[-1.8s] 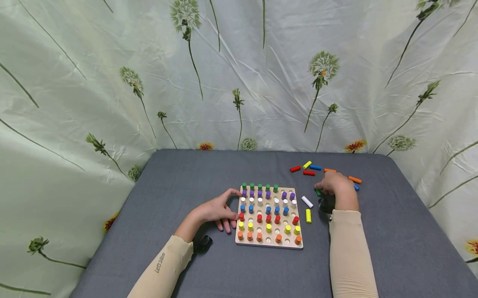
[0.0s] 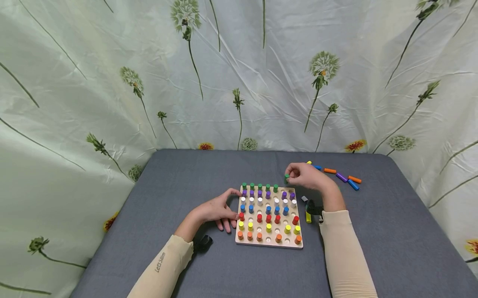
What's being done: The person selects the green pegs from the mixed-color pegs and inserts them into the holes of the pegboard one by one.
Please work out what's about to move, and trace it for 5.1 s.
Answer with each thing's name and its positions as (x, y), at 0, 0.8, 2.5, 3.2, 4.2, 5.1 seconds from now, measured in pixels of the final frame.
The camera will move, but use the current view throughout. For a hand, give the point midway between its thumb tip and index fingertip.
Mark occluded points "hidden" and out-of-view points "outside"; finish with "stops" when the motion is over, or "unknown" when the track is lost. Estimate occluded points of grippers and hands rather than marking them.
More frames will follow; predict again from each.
green cylindrical peg: (287, 177) (283, 186) stops
green cylindrical peg: hidden (338, 193) (338, 193) (338, 193) hidden (302, 178)
right hand: (287, 180) (283, 188) (319, 178) (340, 188) (332, 187) (302, 180)

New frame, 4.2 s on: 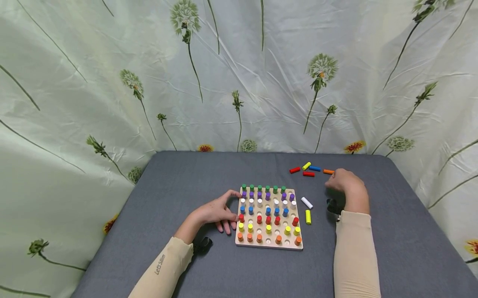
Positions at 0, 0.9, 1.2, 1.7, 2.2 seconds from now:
green cylindrical peg: hidden (302, 179) (295, 183) (291, 188) (291, 190)
right hand: (331, 188) (302, 182) (295, 185) (293, 190) (292, 192)

